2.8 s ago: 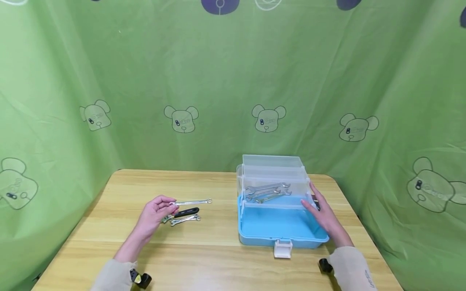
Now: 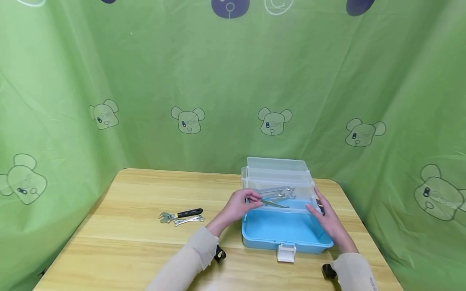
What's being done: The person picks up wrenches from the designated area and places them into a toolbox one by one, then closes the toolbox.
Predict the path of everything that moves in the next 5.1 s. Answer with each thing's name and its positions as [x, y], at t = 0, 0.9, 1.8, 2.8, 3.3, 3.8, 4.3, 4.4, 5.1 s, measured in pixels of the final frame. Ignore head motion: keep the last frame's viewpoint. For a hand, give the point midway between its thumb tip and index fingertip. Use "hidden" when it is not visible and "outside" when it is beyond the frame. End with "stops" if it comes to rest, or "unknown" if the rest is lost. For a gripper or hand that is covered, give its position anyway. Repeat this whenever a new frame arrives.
long silver wrench: [268, 203] [280, 205] [284, 208] stops
left hand: [273, 200] [282, 202] [278, 200] [211, 212] [193, 219] [191, 225] [191, 226] [191, 225] [191, 213]

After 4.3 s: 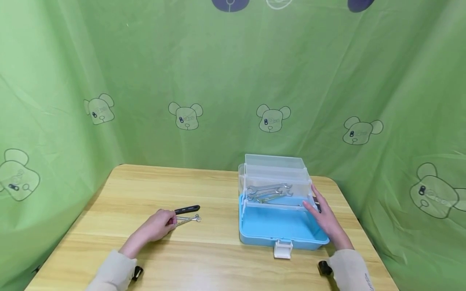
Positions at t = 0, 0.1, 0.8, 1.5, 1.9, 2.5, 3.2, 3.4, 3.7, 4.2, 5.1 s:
small silver wrench: [186, 220] [186, 220] [183, 213] [182, 211] [183, 208] [207, 196] [256, 194] [264, 195] [268, 197] [276, 200] [286, 203]
left hand: [188, 224] [188, 222] [188, 210] [189, 210] [190, 206] [210, 196] [260, 194] [268, 194] [274, 196] [281, 199] [283, 198]

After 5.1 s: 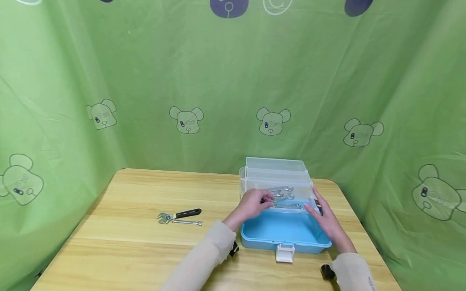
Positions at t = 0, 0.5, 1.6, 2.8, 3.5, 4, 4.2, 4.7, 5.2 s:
left hand: [284, 201] [270, 199] [194, 224] [190, 226] [189, 229] [189, 231] [189, 229] [190, 222] [191, 221]

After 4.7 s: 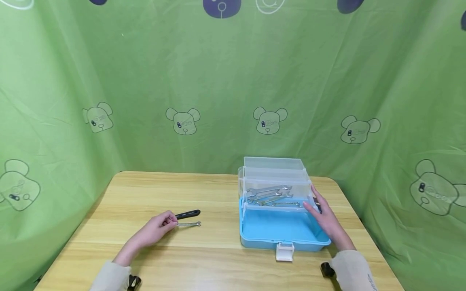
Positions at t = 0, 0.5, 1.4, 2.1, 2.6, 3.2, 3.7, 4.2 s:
smallest silver wrench: [186, 225] [188, 222] [189, 218] [188, 205] [193, 203] [219, 197] [243, 193] [265, 194]
left hand: [189, 223] [189, 222] [190, 214] [185, 206] [190, 204] [217, 197] [241, 194] [265, 193]

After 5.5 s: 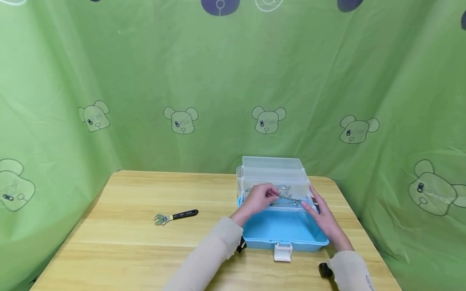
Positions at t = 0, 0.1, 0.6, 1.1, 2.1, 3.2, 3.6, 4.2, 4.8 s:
left hand: [289, 195] [290, 195] [291, 197] [290, 197] [287, 197] [214, 208] [184, 211] [176, 219] [176, 220]

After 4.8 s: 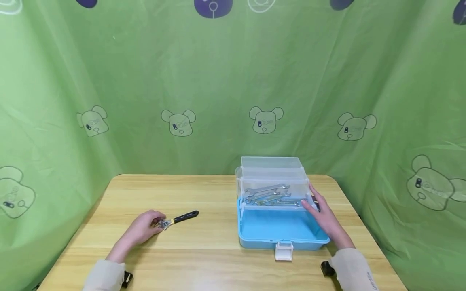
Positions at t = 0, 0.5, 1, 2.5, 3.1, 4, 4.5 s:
black-handled adjustable wrench: [176, 219] [176, 221] [176, 222] [172, 207] [174, 203] [198, 190] [216, 182]
left hand: [177, 222] [177, 226] [177, 227] [171, 213] [172, 209] [196, 195] [214, 186]

